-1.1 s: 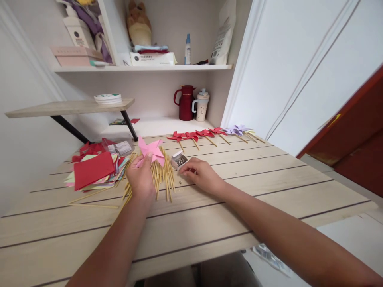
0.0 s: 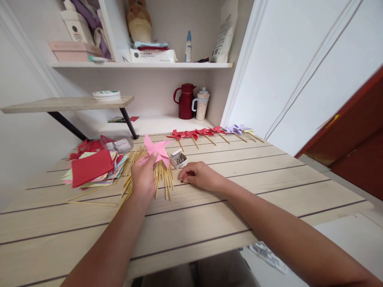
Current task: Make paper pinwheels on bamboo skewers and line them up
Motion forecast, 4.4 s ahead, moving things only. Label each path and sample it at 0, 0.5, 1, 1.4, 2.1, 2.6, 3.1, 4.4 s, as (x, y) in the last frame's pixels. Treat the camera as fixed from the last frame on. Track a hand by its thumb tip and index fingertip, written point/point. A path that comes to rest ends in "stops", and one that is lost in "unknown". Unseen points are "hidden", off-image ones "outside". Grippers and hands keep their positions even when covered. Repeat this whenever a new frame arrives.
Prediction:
pink paper pinwheel: (157, 150) (158, 150) (161, 149) (172, 154) (179, 159) (180, 159) stops
small metal thumbtack: hidden hidden (179, 177) (183, 161) (184, 163) hidden hidden hidden
left hand: (160, 153)/(155, 153) (162, 152)/(156, 153) (164, 154)/(159, 153) (173, 155)/(169, 154) (180, 159)/(179, 158) (182, 160)/(181, 160) stops
right hand: (185, 180)/(180, 182) (185, 183)/(181, 184) (183, 178)/(182, 180) (184, 162)/(185, 164) stops

